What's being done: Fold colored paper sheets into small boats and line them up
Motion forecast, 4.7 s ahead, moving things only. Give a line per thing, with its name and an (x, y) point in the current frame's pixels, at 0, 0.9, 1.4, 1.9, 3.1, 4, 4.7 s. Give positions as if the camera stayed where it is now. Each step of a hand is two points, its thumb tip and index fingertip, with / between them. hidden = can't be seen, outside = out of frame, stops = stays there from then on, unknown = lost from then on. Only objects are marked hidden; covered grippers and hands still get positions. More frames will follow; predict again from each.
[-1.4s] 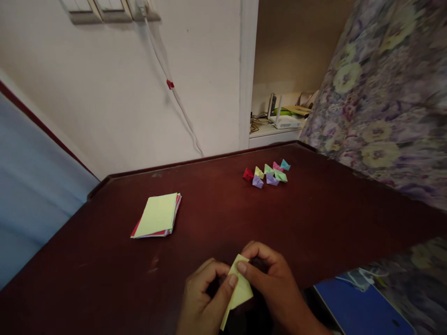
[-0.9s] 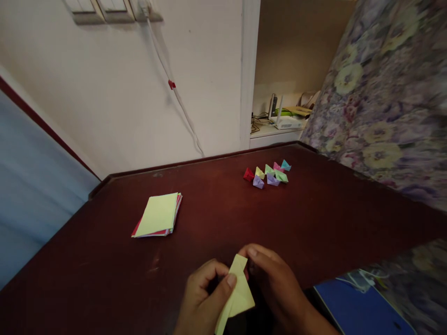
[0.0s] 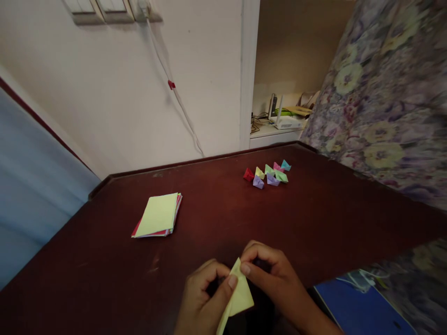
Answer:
yellow folded paper (origami boat): (238, 292) (238, 302) (241, 288) (212, 274) (225, 280) stops
left hand: (236, 272)/(234, 294) (241, 280)/(234, 301) (240, 284)/(232, 297) (212, 257)/(209, 264) (226, 277)/(227, 287) (226, 276)/(234, 283) (227, 278)/(235, 283)
right hand: (239, 266)/(243, 277) (241, 270)/(249, 288) (245, 261)/(251, 283) (226, 297)/(233, 300) (234, 275)/(237, 278) (253, 272)/(238, 277) (245, 277)/(241, 287)

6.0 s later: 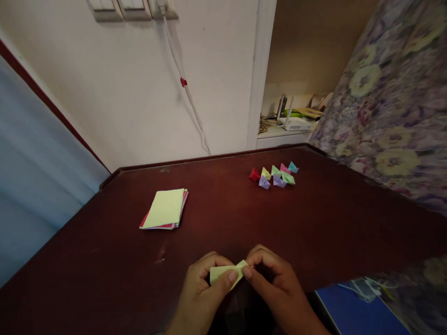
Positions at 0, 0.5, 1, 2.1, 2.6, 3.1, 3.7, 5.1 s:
yellow folded paper (origami boat): (229, 274) (230, 287) (226, 281) (226, 278) (226, 262) (236, 262) (239, 267) (235, 265)
left hand: (239, 268)/(235, 283) (237, 283)/(241, 295) (234, 279)/(238, 284) (236, 280)/(234, 261) (231, 252)/(229, 251) (232, 256)/(231, 263) (237, 264)/(233, 275) (226, 257)/(239, 250)
right hand: (244, 266)/(247, 277) (241, 278)/(248, 295) (244, 275)/(246, 292) (245, 277)/(248, 291) (237, 270)/(234, 268) (248, 262)/(238, 258) (243, 270)/(247, 274) (245, 285)/(233, 288)

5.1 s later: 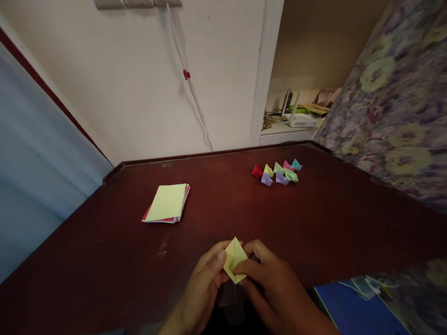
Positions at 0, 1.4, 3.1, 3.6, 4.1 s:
yellow folded paper (origami boat): (235, 260) (244, 272) (230, 278) (235, 279) (229, 265)
left hand: (227, 251)/(240, 245) (244, 258)/(239, 274) (225, 272)/(223, 274) (229, 283)/(231, 273) (229, 267)/(230, 267)
right hand: (245, 279)/(233, 282) (251, 253)/(253, 268) (238, 274)/(244, 274) unknown

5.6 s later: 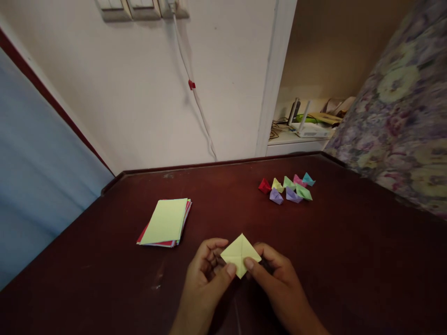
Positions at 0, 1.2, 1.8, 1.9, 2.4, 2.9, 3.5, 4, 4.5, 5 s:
yellow folded paper (origami boat): (241, 255) (243, 259) (247, 261) (243, 266) (239, 275) (239, 271) (238, 268) (242, 273) (246, 273) (241, 271)
left hand: (236, 261)/(228, 249) (241, 267)/(232, 235) (231, 264)/(239, 244) (242, 273)/(243, 252) (236, 266)/(236, 267) (237, 266)/(229, 251) (241, 270)/(236, 267) (247, 272)/(243, 286) (244, 271)/(241, 285) (244, 268)/(238, 285)
right hand: (242, 258)/(245, 271) (264, 250)/(249, 255) (248, 262)/(245, 255) (243, 265)/(241, 259) (243, 269)/(240, 273) (245, 273)/(246, 272) (249, 264)/(251, 283) (244, 268)/(247, 281) (249, 260)/(253, 269) (248, 264)/(248, 262)

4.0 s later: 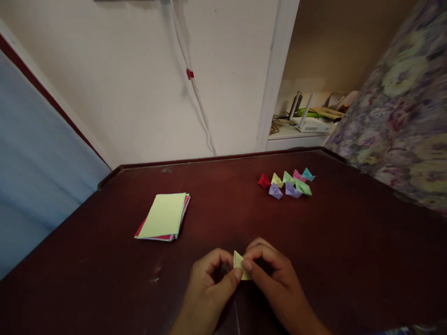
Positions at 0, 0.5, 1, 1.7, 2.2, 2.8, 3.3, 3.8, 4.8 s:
yellow folded paper (origami boat): (241, 266) (244, 267) (240, 265) (245, 267) (231, 254) (240, 257) (241, 269) (245, 272) (239, 271)
left hand: (246, 265)/(242, 279) (243, 264)/(239, 278) (243, 262)/(236, 278) (231, 267)/(252, 256) (236, 261)/(240, 267) (237, 266)/(249, 254) (238, 284)/(250, 269) (250, 283)/(242, 283) (249, 277)/(239, 293)
right hand: (243, 261)/(245, 274) (248, 254)/(251, 262) (247, 257)/(247, 255) (252, 246)/(251, 250) (254, 261)/(240, 250) (248, 263)/(247, 259) (247, 281)/(249, 281) (251, 281)/(257, 285) (247, 260)/(249, 271)

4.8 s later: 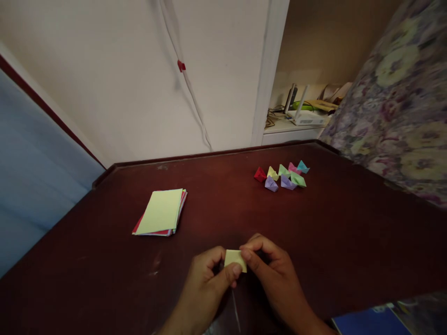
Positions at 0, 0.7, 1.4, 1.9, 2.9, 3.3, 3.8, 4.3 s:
yellow folded paper (origami boat): (235, 261) (239, 259) (237, 258) (237, 247) (233, 253) (239, 239) (231, 258) (218, 237)
left hand: (245, 266)/(236, 282) (238, 258)/(235, 272) (228, 248)/(229, 259) (219, 246)/(219, 251) (217, 242)/(214, 247) (224, 252)/(221, 229) (214, 235)/(241, 236) (193, 231)/(218, 218)
right hand: (243, 250)/(245, 261) (248, 255)/(243, 256) (245, 249)/(246, 259) (255, 244)/(256, 250) (251, 241)/(254, 249) (256, 240)/(259, 244) (245, 245)/(243, 240) (227, 273)/(221, 256)

